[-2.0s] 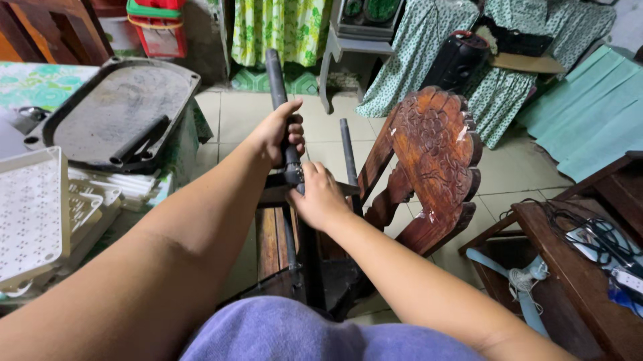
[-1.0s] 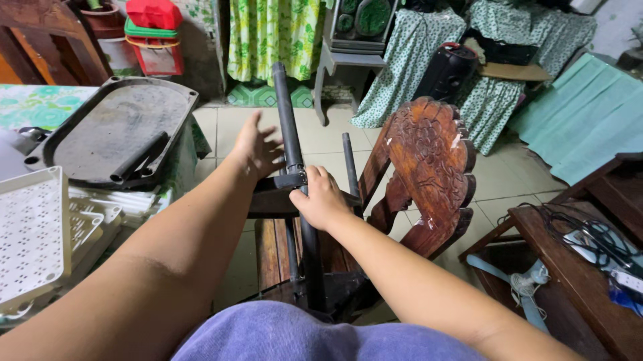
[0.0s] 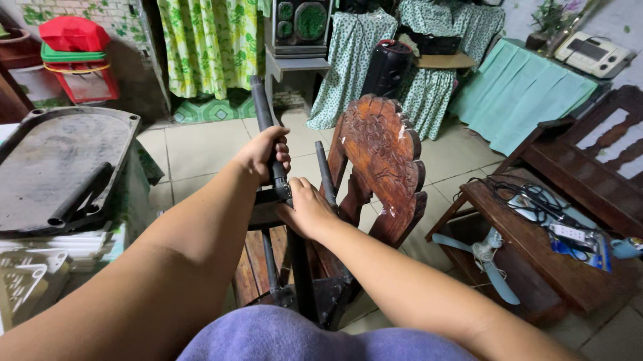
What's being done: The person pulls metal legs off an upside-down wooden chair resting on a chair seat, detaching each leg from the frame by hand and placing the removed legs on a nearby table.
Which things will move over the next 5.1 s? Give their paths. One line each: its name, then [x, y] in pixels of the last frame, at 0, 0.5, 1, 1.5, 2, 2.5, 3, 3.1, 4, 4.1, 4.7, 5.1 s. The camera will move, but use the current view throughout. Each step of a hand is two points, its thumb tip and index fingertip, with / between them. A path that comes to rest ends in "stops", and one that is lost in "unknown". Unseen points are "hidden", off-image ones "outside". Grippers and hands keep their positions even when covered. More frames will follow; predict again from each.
black plastic tiered rack: [286, 256] [279, 254] [274, 260] [267, 259] [266, 261] [272, 259] [272, 262] [271, 262] [266, 260] stops
black tube leg: [267, 127] [255, 127] [253, 123] [246, 120] [254, 126] [260, 121] [257, 130] [255, 129] [253, 121] stops
left hand: [290, 125]/[278, 140] [275, 119]/[271, 136] [271, 123]/[267, 142] [252, 131]/[267, 136] [267, 141]/[272, 149] [269, 124]/[278, 146] [263, 123]/[274, 148] [262, 124]/[273, 149] [273, 141]/[264, 150] [273, 142]/[271, 153] [265, 138]/[268, 149] [274, 139]/[272, 151]
right hand: [280, 208]/[291, 186] [272, 205]/[282, 186] [267, 203]/[277, 187] [264, 201]/[273, 184] [271, 203]/[282, 189] [276, 201]/[286, 184] [271, 207]/[287, 187] [272, 207]/[287, 188] [276, 211]/[284, 183] [275, 210]/[283, 183] [273, 209]/[279, 183] [275, 210]/[284, 187]

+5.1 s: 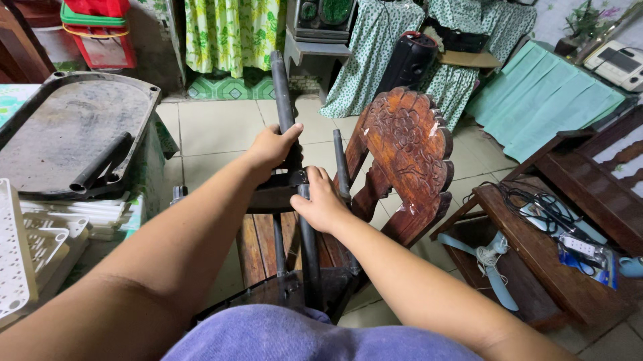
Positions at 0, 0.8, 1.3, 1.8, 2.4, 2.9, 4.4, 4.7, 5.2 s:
black plastic tiered rack: [282, 244] [277, 246] [252, 247] [234, 243] [230, 239] [234, 239] [268, 230] [284, 231] [281, 222]
black tube leg: [284, 105] [262, 110] [166, 124] [83, 161] [84, 163] [124, 161] hidden hidden hidden
left hand: [302, 126]/[297, 138] [273, 121]/[277, 135] [162, 138]/[166, 146] [83, 177]/[78, 177] [82, 195]/[60, 182] [138, 191]/[138, 163] [223, 188]/[222, 197] [251, 189]/[249, 198] [268, 228]/[257, 235]
right hand: [296, 198]/[307, 175] [293, 196]/[302, 171] [282, 193]/[291, 167] [269, 187]/[279, 163] [263, 185]/[273, 163] [267, 184]/[279, 161] [345, 190]/[353, 175] [362, 195]/[374, 176] [360, 215]/[359, 218]

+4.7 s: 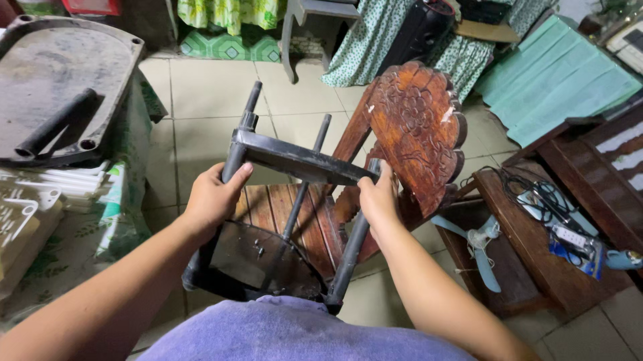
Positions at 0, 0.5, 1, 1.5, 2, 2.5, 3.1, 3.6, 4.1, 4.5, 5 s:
black plastic tiered rack: [281, 213] [279, 203] [284, 202] [283, 218] [274, 189] [269, 203] [273, 175] [278, 167] [293, 172] [296, 175] [292, 161]
left hand: [249, 167]/[246, 176] [265, 210]/[253, 215] [280, 243]/[288, 228] [254, 203]/[257, 207] [241, 197]/[246, 181] [220, 228]/[233, 210] [210, 202]/[210, 188] [211, 171]/[216, 174] [215, 153]/[220, 166] [231, 190]/[230, 191] [209, 194]/[197, 183]
right hand: [365, 181]/[379, 162] [360, 200]/[359, 203] [355, 249]/[348, 240] [358, 278]/[351, 273] [382, 209]/[396, 198] [397, 118]/[414, 113] [426, 54]/[420, 82] [392, 151]/[388, 166] [357, 249]/[366, 249] [343, 181]/[352, 143] [288, 161]/[299, 152]

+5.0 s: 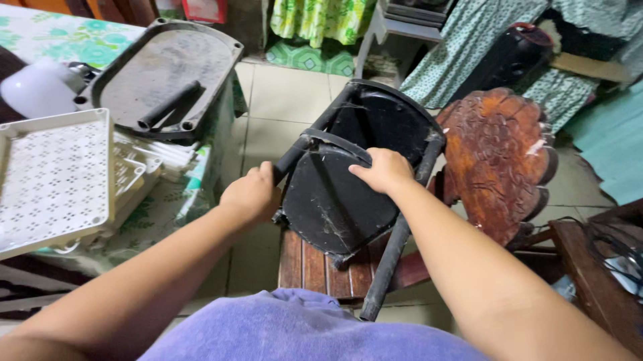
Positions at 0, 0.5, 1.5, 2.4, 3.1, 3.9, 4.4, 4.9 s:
left hand: [275, 188]/[266, 176] [256, 185]/[257, 170] [273, 167]/[272, 161] [258, 180]/[255, 166] [254, 194]/[251, 184] [258, 188]/[253, 178] [267, 187]/[257, 179] [269, 194]/[264, 191]

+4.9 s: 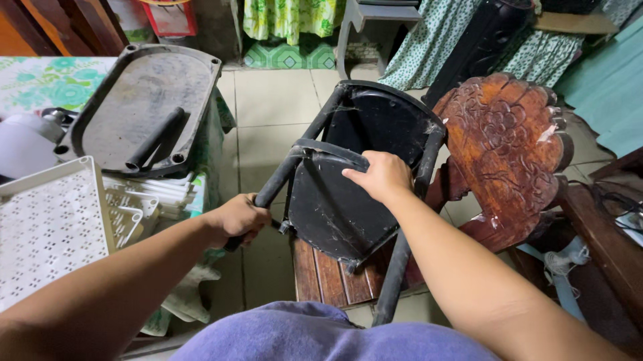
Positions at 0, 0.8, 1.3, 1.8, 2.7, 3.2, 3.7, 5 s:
left hand: [272, 218]/[266, 216] [286, 180]/[280, 181] [303, 184]/[288, 189] [281, 202]/[270, 191] [287, 221]/[284, 218] [279, 211]/[267, 201] [269, 216]/[261, 203] [274, 241]/[269, 232]
right hand: [345, 173]/[361, 168] [344, 174]/[364, 170] [348, 176]/[366, 170] [349, 174]/[364, 168] [348, 180]/[365, 174] [350, 174]/[365, 167] [348, 174]/[367, 171] [283, 155]/[256, 167]

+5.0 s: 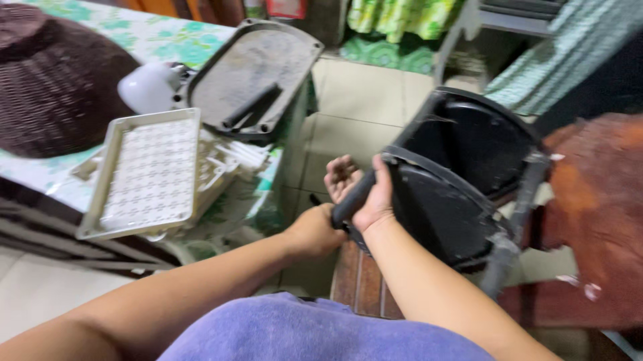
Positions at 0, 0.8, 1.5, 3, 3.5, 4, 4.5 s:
black plastic tiered rack: [452, 180] [460, 183] [456, 182] [473, 190] [468, 186] [475, 188] [467, 186]
left hand: [345, 235]/[341, 225] [348, 236]/[345, 232] [368, 246]/[360, 241] [388, 262]/[378, 259] [400, 268]/[380, 272] [388, 248]/[370, 249] [368, 244]/[355, 232]
right hand: [378, 154]/[349, 160] [369, 160]/[375, 176] [383, 164]/[374, 181] [376, 182]/[382, 197] [372, 197]/[375, 207] [408, 170]/[393, 181] [370, 169]/[375, 182]

